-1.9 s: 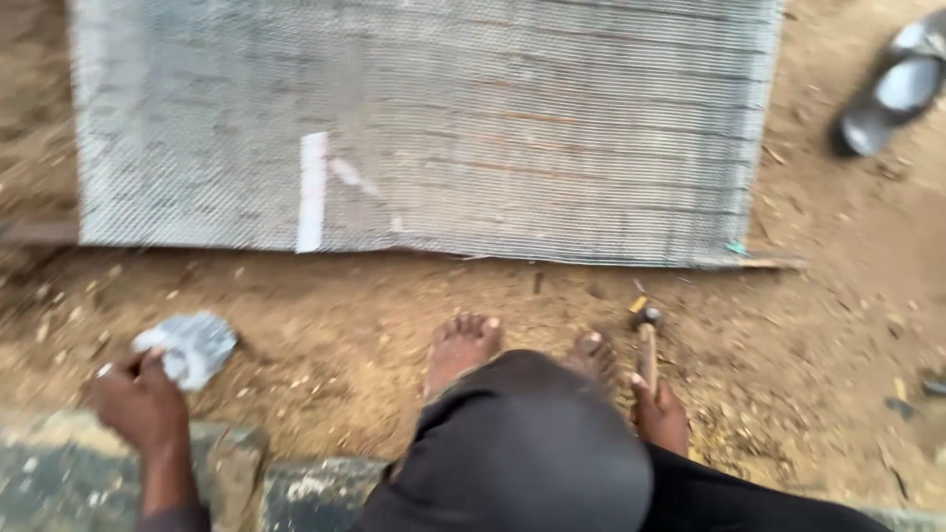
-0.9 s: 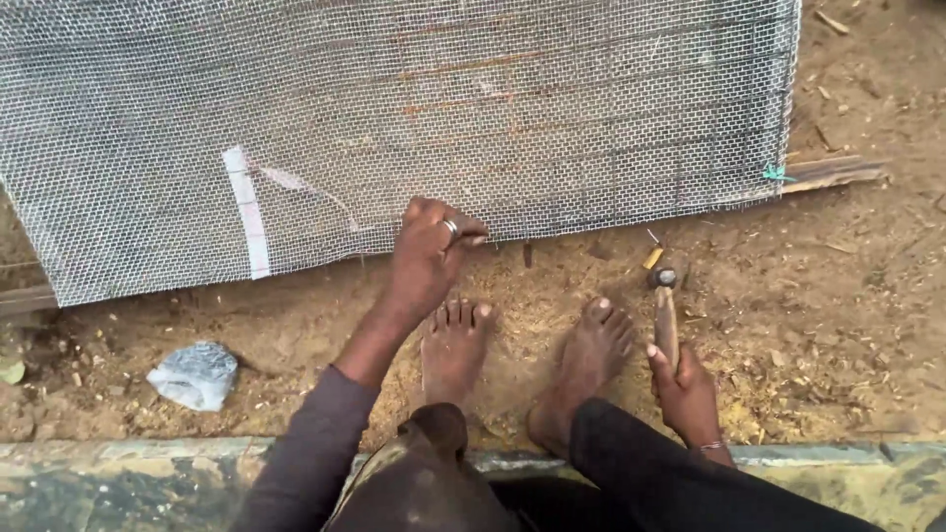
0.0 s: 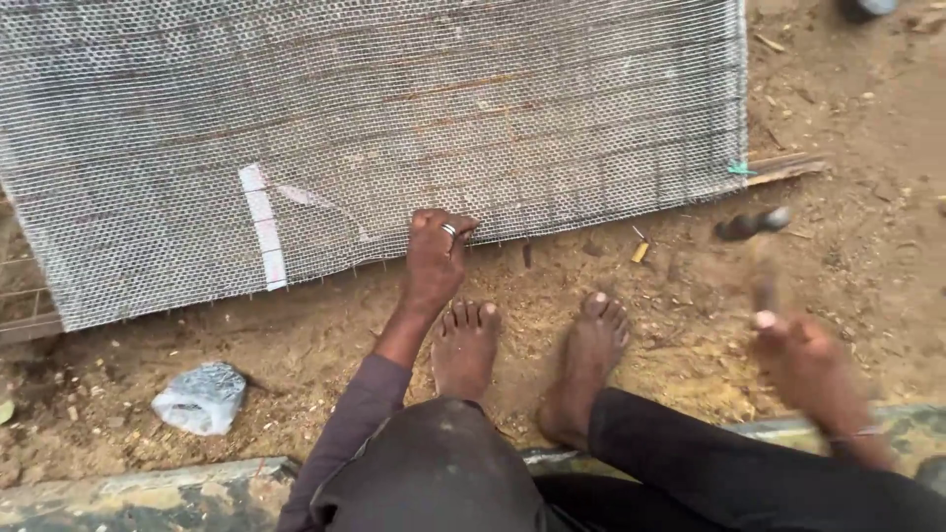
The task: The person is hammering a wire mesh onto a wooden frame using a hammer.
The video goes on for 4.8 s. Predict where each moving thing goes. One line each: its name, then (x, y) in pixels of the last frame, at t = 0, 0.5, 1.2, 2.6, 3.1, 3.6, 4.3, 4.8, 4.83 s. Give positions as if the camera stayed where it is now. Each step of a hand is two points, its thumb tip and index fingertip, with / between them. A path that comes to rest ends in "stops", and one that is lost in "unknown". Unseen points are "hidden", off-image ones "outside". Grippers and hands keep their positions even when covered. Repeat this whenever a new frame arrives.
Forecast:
ball-peen hammer with wooden handle: (764, 278) (862, 276) (504, 269) (506, 278) (509, 275) (515, 280) (497, 270) (507, 282) (504, 287)
left hand: (463, 232)/(474, 224) (463, 234)/(456, 212) (465, 245)/(460, 238) (459, 242)/(446, 193) (462, 253)/(445, 243) (449, 267)/(442, 246) (445, 274)/(438, 239) stops
right hand: (771, 318)/(762, 335) (861, 378)/(855, 347) (490, 322)/(497, 319) (498, 325)/(518, 315) (499, 322)/(519, 311) (489, 333)/(506, 313) (478, 320)/(496, 300) (479, 331)/(496, 309) (481, 328)/(497, 305)

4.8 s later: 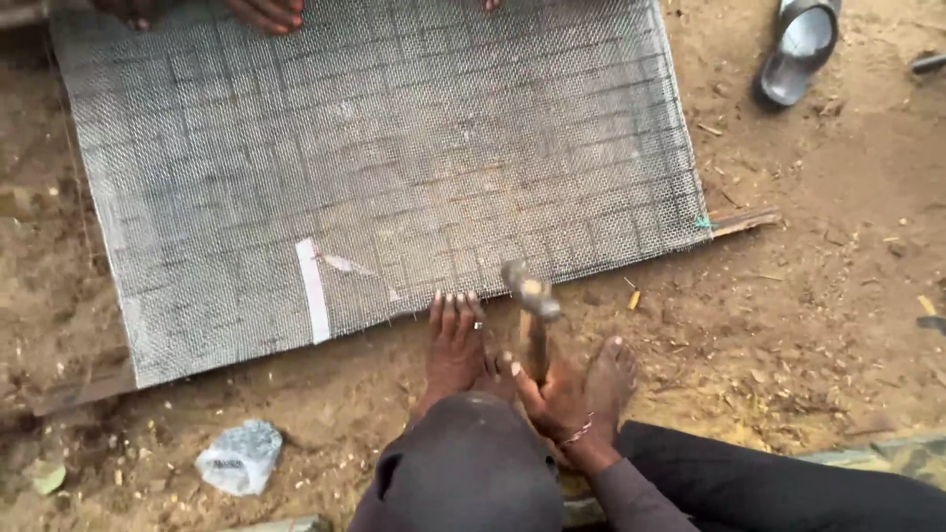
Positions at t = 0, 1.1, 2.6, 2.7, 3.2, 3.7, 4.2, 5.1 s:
ball-peen hammer with wooden handle: (532, 330) (536, 310) (686, 262) (731, 277) (631, 323) (616, 360) (636, 354) (563, 364)
left hand: (474, 329)/(471, 298) (480, 335)/(471, 323) (497, 352)/(488, 332) (496, 363)/(495, 348) (433, 510)/(463, 470) (384, 415)/(377, 414) (296, 446)/(293, 442) (252, 445)/(247, 441)
right hand: (514, 368)/(526, 348) (521, 365)/(523, 362) (701, 322)/(728, 307) (768, 336)/(791, 306) (645, 376)/(656, 348) (623, 410)/(634, 398) (644, 402)/(654, 388) (578, 404)/(576, 388)

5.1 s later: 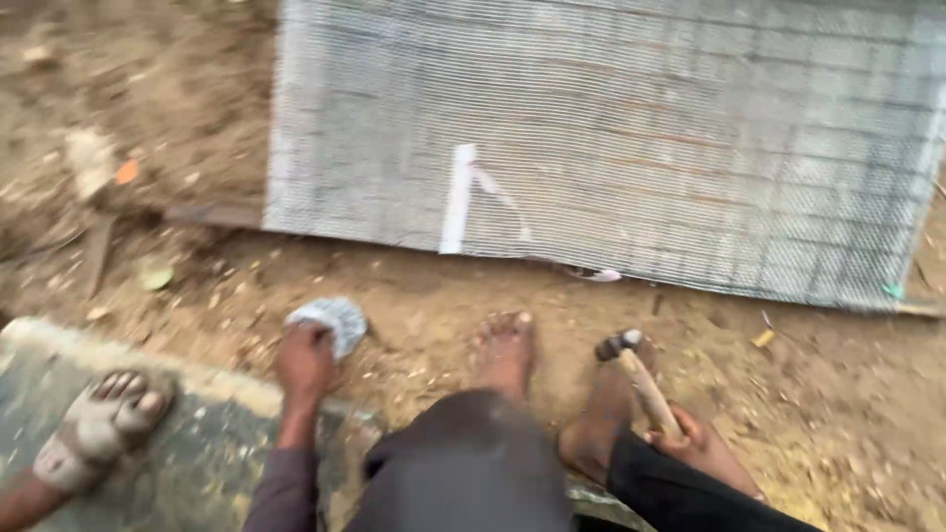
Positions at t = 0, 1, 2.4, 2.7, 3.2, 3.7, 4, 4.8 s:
ball-peen hammer with wooden handle: (646, 389) (655, 396) outside (725, 394) (561, 334) (577, 336) (581, 333) (695, 341)
left hand: (334, 333)/(330, 327) (462, 401)/(457, 387) (527, 281)/(527, 276) (522, 279)/(528, 276) (516, 274)/(521, 269) (513, 277)/(523, 269) (510, 275)/(520, 267) (524, 285)/(531, 280)
right hand: (648, 434)/(649, 417) (654, 442)/(663, 432) outside (711, 472)/(729, 468) (563, 376)/(583, 367) (558, 383)/(578, 379) (565, 377)/(575, 374) (659, 377)/(654, 378)

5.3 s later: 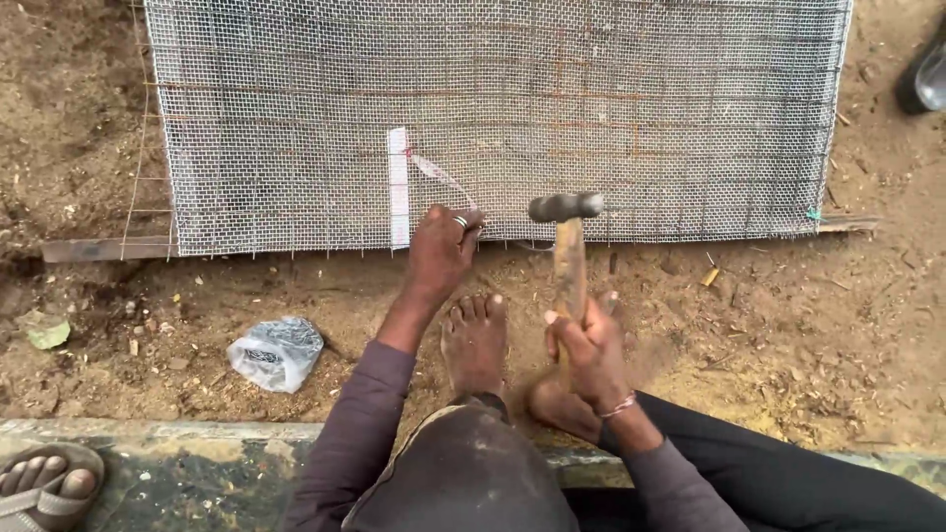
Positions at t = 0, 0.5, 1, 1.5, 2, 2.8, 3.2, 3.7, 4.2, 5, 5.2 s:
ball-peen hammer with wooden handle: (569, 266) (520, 272) (516, 276) (518, 276) (538, 274) (558, 271) (527, 289) (510, 310) (518, 288) (509, 284) (510, 289)
left hand: (478, 234)/(483, 222) (473, 243)/(467, 198) (459, 240)/(445, 182) (436, 233)/(422, 173) (438, 234)/(425, 174) (442, 235)/(426, 175) (450, 232)/(431, 183) (439, 238)/(424, 207) (242, 382)/(241, 365) (250, 366)/(240, 361) (248, 360)/(240, 355)
right hand: (554, 312)/(555, 320) (510, 318)/(514, 324) (511, 319)/(516, 322) (511, 321)/(514, 326) (518, 324)/(532, 327) (528, 323)/(533, 330) (506, 332)/(526, 323) (512, 350)/(531, 335) (538, 344)/(528, 337) (537, 348)/(521, 330) (533, 350)/(522, 330)

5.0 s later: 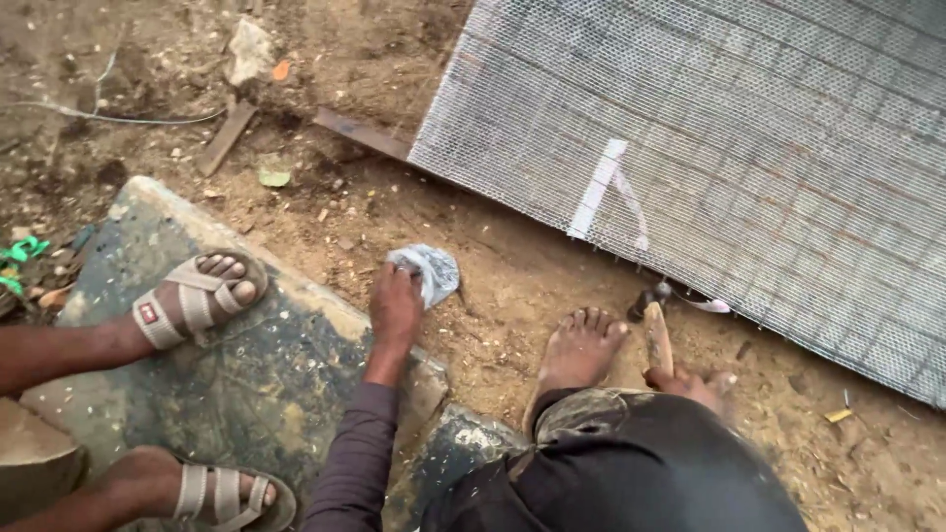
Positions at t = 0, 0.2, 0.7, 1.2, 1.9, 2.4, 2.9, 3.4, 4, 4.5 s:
ball-peen hammer with wooden handle: (658, 334) (656, 339) (652, 342) (654, 344) (664, 352) (664, 353) (655, 349) (667, 354) (664, 356) (657, 334)
left hand: (421, 280)/(414, 273) (421, 275)/(416, 268) (409, 275)/(405, 269) (590, 241)/(593, 232) (574, 226)/(579, 216) (580, 234)/(588, 224) (581, 226)/(585, 221) (563, 221)/(572, 220) (561, 226)/(562, 227) (559, 237)/(567, 222)
right hand: (655, 404)/(645, 380) (650, 405)/(647, 381) (646, 377)/(647, 395) (647, 382)/(647, 399) (655, 390)/(656, 408) (657, 393)/(652, 406) (649, 387)/(651, 399) (659, 393)/(663, 410) (660, 396)/(664, 413) (653, 386)/(649, 388)

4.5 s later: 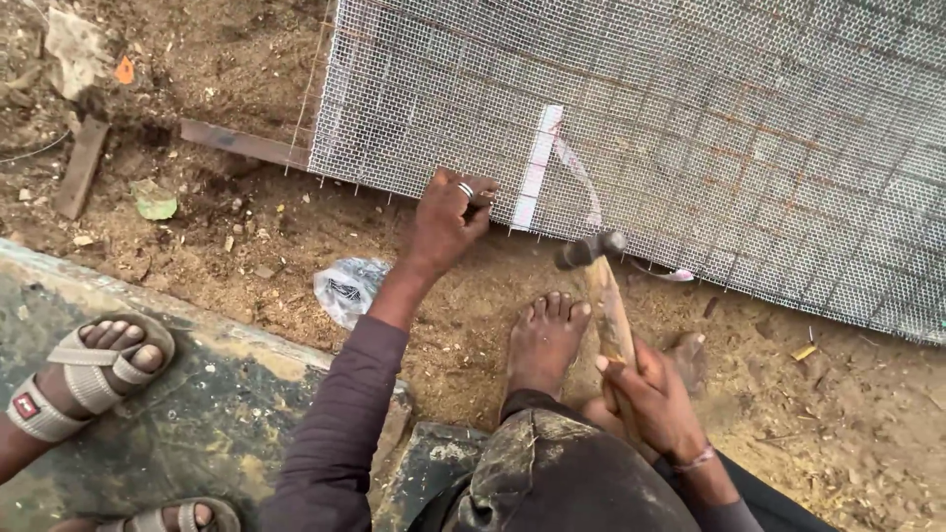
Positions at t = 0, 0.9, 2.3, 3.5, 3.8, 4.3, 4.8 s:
ball-peen hammer with wooden handle: (608, 304) (548, 255) (602, 249) (544, 249) (550, 259) (567, 249) (582, 250)
left hand: (490, 210)/(496, 192) (488, 215)/(490, 169) (433, 244)/(461, 206) (458, 237)/(467, 194) (462, 243)/(468, 205) stops
right hand: (607, 363)/(604, 363) (542, 303)/(551, 316) (567, 300)/(571, 291) (535, 299)/(540, 305) (538, 306)/(535, 303) (541, 295)/(552, 278) (553, 304)/(561, 299)

